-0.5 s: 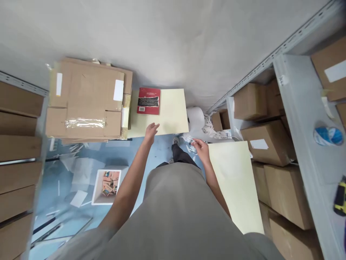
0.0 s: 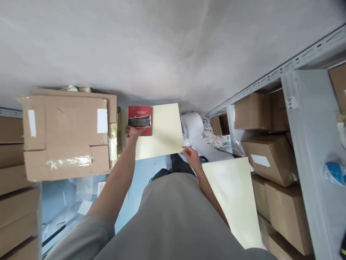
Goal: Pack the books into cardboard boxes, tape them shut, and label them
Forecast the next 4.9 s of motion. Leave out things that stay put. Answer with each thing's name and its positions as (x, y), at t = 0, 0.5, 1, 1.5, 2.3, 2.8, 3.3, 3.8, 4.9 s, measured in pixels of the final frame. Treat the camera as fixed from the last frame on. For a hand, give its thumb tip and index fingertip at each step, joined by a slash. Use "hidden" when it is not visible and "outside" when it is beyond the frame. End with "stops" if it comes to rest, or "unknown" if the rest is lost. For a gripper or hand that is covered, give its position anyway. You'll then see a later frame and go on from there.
red book: (140, 121) (146, 123) (161, 153) (191, 181) (273, 259) outside outside outside outside
left hand: (146, 128)/(130, 126) (150, 133)/(134, 127) (163, 162)/(151, 154) (180, 186)/(182, 183) outside/(266, 242) outside/(269, 253) outside outside outside
right hand: (183, 152)/(182, 148) (175, 145)/(173, 143) (167, 163)/(168, 164) (196, 201)/(195, 192) outside outside outside outside outside

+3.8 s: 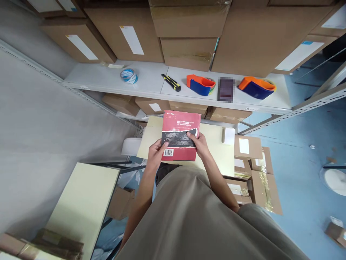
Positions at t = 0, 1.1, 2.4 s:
red book: (181, 136) (174, 140) (170, 139)
left hand: (168, 142)/(169, 137) (165, 146)/(163, 143) (169, 147)/(170, 143)
right hand: (188, 133)/(189, 131) (186, 137)/(185, 130) (179, 141)/(183, 132)

